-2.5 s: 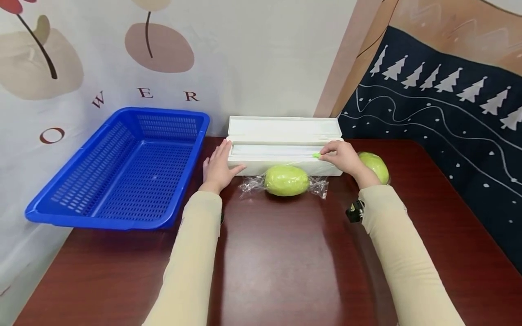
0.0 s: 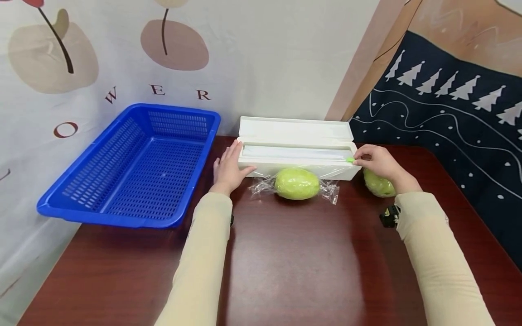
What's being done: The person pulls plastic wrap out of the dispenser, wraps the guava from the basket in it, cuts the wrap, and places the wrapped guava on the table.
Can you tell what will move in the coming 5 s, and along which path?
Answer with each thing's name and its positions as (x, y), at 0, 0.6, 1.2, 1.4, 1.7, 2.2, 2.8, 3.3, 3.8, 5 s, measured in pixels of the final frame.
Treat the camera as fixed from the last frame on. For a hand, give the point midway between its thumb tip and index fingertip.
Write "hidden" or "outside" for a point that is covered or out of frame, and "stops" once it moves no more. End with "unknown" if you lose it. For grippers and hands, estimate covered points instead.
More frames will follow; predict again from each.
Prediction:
right hand: (349, 162) (353, 162) (344, 160) (338, 164) (338, 167) (340, 173) (338, 190) (340, 191) (323, 204) (300, 191)

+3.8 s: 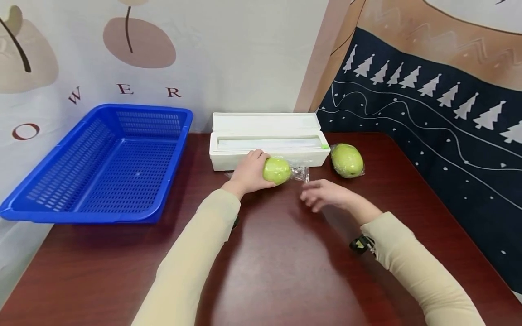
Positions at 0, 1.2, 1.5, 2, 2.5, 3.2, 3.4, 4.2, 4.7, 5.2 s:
green guava in plastic wrap: (273, 171) (276, 177) (274, 178) (271, 183) (272, 182) (272, 181) (274, 180) (271, 183) (272, 186) (270, 189)
left hand: (266, 170) (266, 172) (239, 176) (243, 168) (244, 164) (262, 180) (263, 179) (256, 182) (254, 179) (257, 185)
right hand: (295, 189) (273, 179) (274, 177) (270, 182) (270, 181) (267, 179) (269, 178) (274, 181) (275, 181) (282, 170)

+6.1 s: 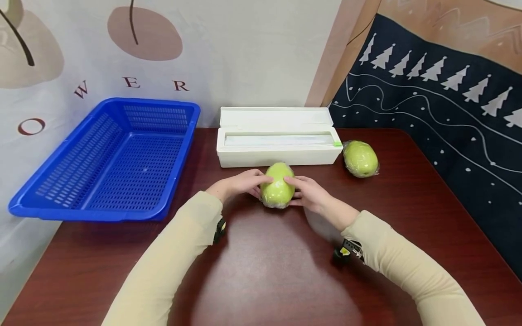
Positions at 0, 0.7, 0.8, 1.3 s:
green guava in plastic wrap: (277, 186) (310, 182) (317, 184) hidden
left hand: (262, 181) (295, 181) (302, 184) unknown
right hand: (280, 179) (309, 174) (316, 174) unknown

